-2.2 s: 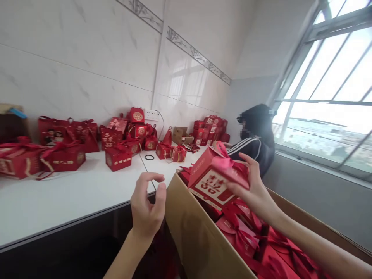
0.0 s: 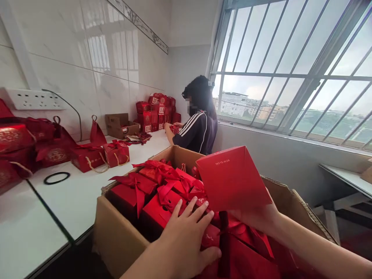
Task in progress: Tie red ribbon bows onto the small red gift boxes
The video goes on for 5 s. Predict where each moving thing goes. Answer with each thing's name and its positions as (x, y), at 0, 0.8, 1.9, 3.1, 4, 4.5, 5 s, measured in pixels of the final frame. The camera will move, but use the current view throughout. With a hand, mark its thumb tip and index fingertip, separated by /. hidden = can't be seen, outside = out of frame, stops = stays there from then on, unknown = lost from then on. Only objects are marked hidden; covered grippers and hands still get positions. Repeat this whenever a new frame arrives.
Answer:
red double-happiness gift box with ribbon: (232, 181) (233, 185) (243, 164) (286, 177) (203, 165) (201, 172) (188, 170)
left hand: (221, 250)/(215, 211) (214, 256)/(216, 219) (228, 254)/(217, 212) outside/(247, 238) outside/(253, 242) outside/(253, 243) (251, 275)/(253, 245)
right hand: (241, 172)/(236, 179) (240, 171)/(229, 184) (255, 171)/(236, 170) (309, 187)/(278, 179) (219, 156)/(209, 162) (213, 164)/(203, 169) (200, 160)/(188, 168)

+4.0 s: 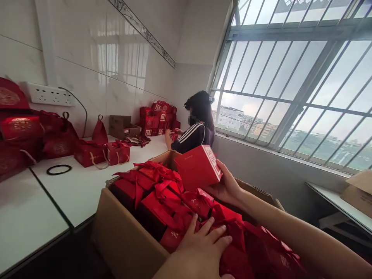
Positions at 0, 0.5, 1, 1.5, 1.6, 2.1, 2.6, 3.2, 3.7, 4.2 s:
red double-happiness gift box with ribbon: (198, 168) (196, 175) (188, 170) (143, 173) (137, 178) (137, 180) (134, 184) stops
left hand: outside/(235, 237) (234, 269)/(235, 239) (231, 264)/(235, 242) (225, 270)/(231, 265) (195, 278)/(199, 271) (118, 249)/(129, 223) (64, 243)/(77, 215) outside outside outside
right hand: (212, 162)/(203, 166) (207, 168)/(198, 171) (196, 162)/(186, 169) (130, 177)/(149, 152) (122, 179)/(141, 158) (119, 187)/(135, 160) outside/(46, 142) outside outside outside

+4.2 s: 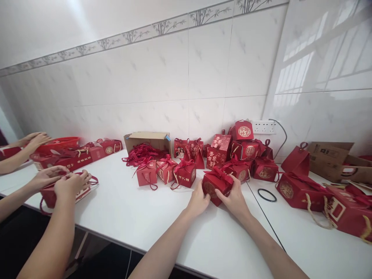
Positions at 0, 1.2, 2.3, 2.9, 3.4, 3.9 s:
left hand: (209, 195)/(207, 177) (205, 182)/(202, 182) (203, 180)/(204, 185) (203, 180)/(205, 185) (200, 179)/(202, 180) (205, 187)/(205, 197)
right hand: (218, 188)/(229, 174) (229, 181)/(229, 185) (230, 180)/(233, 186) (231, 180)/(232, 186) (234, 180)/(233, 181) outside

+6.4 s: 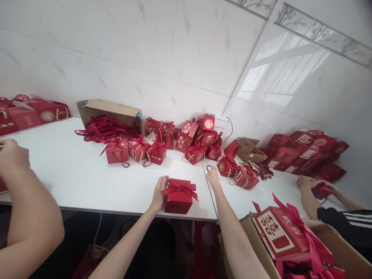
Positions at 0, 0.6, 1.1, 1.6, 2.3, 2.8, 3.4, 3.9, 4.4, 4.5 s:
black hair tie: (199, 177) (188, 183) stops
red hexagonal gift box with gold emblem: (195, 154) (195, 154) (189, 156) (176, 151) (169, 140) stops
red gift box with gold characters: (183, 142) (183, 142) (183, 142) (183, 142) (185, 142) (183, 141) (181, 140) (184, 136) (187, 132) (186, 132)

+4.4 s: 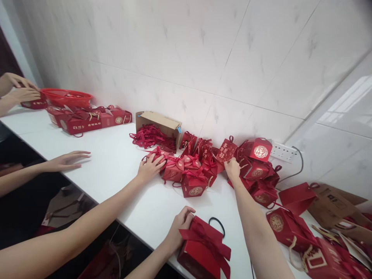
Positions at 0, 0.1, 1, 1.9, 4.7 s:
small red gift box with cord handle: (173, 170) (173, 170) (183, 177) (176, 141) (193, 148)
right hand: (226, 162)/(229, 161) (227, 163)/(229, 162) (183, 182)/(183, 158) (175, 144)/(185, 135) (176, 177)/(177, 171)

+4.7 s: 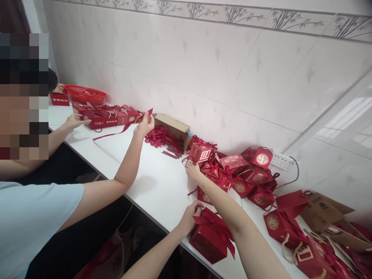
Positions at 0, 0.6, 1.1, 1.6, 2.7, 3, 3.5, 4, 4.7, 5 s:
red hexagonal gift box with bow: hidden (211, 233) (213, 232) (218, 229) (220, 234) (214, 231) stops
right hand: (185, 174)/(186, 170) (215, 173)/(214, 174) (237, 232)/(234, 250) (205, 237)/(205, 226) (220, 254)/(220, 243) (235, 234)/(233, 248) (235, 252)/(242, 271) (226, 214)/(230, 232) (227, 222)/(224, 231) (227, 222)/(225, 231)

